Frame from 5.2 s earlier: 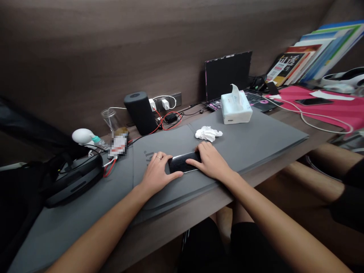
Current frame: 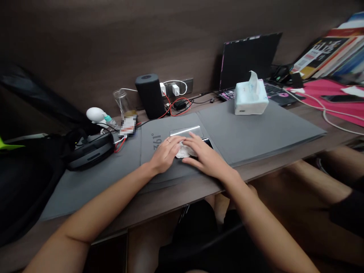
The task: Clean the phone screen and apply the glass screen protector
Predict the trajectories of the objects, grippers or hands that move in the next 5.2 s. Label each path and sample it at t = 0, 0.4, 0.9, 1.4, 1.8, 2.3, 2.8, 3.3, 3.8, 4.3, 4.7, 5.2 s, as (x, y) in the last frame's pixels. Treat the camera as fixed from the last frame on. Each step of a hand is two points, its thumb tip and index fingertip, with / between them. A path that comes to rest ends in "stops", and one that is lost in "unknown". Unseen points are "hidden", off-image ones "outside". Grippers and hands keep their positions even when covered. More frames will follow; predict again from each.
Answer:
crumpled white tissue: (184, 151) (181, 149) (185, 141) (202, 144) (220, 120) (225, 121) stops
clear glass screen protector: (186, 133) (186, 133) (186, 133) (186, 133) (186, 133) (186, 133) (188, 134) (189, 145) stops
left hand: (179, 144)/(188, 141) (173, 141)/(184, 135) (163, 136)/(178, 131) (164, 135)/(174, 128) (166, 134)/(176, 129) (166, 132)/(172, 125) (175, 135)/(174, 127) (187, 154)/(185, 141) (187, 156)/(186, 143) (186, 154)/(187, 143) (186, 155)/(185, 143) (186, 155)/(184, 137)
right hand: (184, 159)/(181, 142) (184, 153)/(179, 153) (191, 145)/(189, 149) (206, 149)/(203, 151) (219, 122)/(219, 121) (193, 135)/(194, 128) (206, 138)/(200, 138) (207, 154)/(196, 147) (207, 154)/(195, 148) (206, 154)/(195, 148) (206, 154)/(196, 147) (206, 154)/(199, 137)

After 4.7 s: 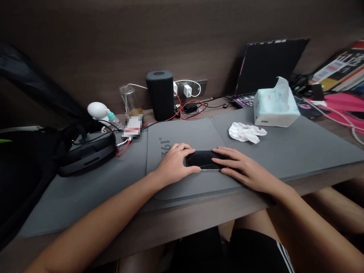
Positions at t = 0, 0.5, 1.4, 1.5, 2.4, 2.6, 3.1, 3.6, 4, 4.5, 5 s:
crumpled white tissue: (246, 133) (246, 133) (246, 133) (239, 131) (200, 153) (221, 154) (198, 155) (228, 157) (199, 155) (224, 155) (204, 153)
left hand: (200, 168)/(198, 153) (199, 168)/(197, 146) (200, 168)/(197, 150) (200, 169)/(198, 150) (198, 168)/(196, 143) (199, 168)/(197, 145) stops
right hand: (223, 170)/(211, 159) (223, 169)/(215, 148) (234, 152)/(227, 144) (239, 144)/(233, 134) (208, 162)/(200, 163) (228, 163)/(217, 162) (204, 166)/(201, 168) (236, 165)/(227, 169) (205, 165)/(203, 169) (231, 163)/(222, 166) (209, 164)/(208, 168)

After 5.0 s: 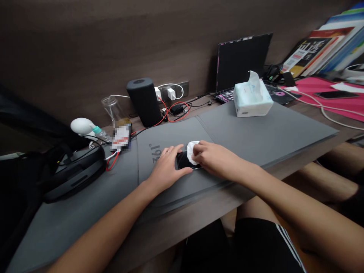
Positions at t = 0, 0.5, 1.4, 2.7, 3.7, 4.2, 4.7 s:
crumpled white tissue: (193, 152) (218, 150) (215, 150) (209, 151) (214, 151) (195, 156) (230, 131)
right hand: (199, 161)/(198, 166) (225, 156)/(219, 162) (221, 155)/(219, 162) (215, 158)/(213, 164) (221, 157)/(217, 164) (201, 163)/(200, 167) (232, 140)/(224, 135)

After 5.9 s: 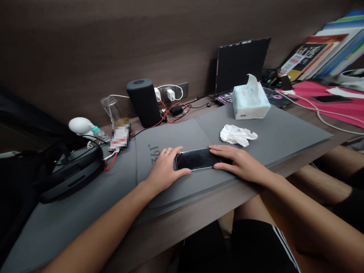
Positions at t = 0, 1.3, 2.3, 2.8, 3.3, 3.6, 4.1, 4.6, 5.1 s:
crumpled white tissue: (238, 135) (206, 155) (190, 157) (213, 150) (211, 154) (210, 153) (211, 152) (212, 153) (219, 121)
left hand: (189, 169)/(185, 149) (188, 169)/(184, 150) (185, 167)/(185, 149) (188, 170)/(187, 150) (188, 169)/(188, 150) (186, 163)/(186, 154) (190, 170)/(188, 154) (190, 164)/(187, 153) (176, 153)/(175, 139)
right hand: (216, 166)/(207, 150) (207, 168)/(196, 161) (174, 182)/(174, 165) (207, 163)/(203, 152) (209, 167)/(202, 157) (211, 164)/(203, 158) (215, 165)/(204, 156) (217, 163)/(206, 157) (219, 126)/(215, 121)

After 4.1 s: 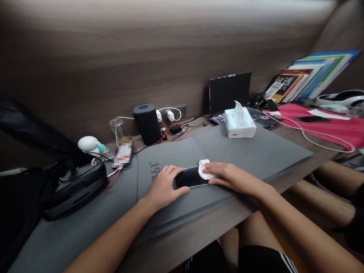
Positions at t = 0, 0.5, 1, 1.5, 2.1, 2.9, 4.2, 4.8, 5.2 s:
crumpled white tissue: (205, 169) (206, 170) (210, 141) (193, 169) (206, 177) (191, 180) (219, 167) (231, 148) (231, 148)
clear glass screen protector: (193, 177) (193, 177) (193, 177) (193, 177) (193, 177) (193, 177) (193, 177) (191, 156) (188, 160)
left hand: (187, 187)/(185, 171) (186, 181)/(184, 170) (174, 170)/(173, 156) (169, 169)/(175, 162) (171, 169)/(176, 164) (172, 169)/(177, 165) (171, 171)/(178, 164) (170, 173)/(176, 163) (169, 165)/(174, 159)
right hand: (209, 182)/(200, 173) (211, 179)/(202, 174) (210, 146)/(207, 141) (189, 186)/(184, 172) (204, 196)/(197, 178) (188, 199)/(182, 181) (236, 176)/(213, 166) (197, 160)/(197, 148) (202, 157)/(195, 158)

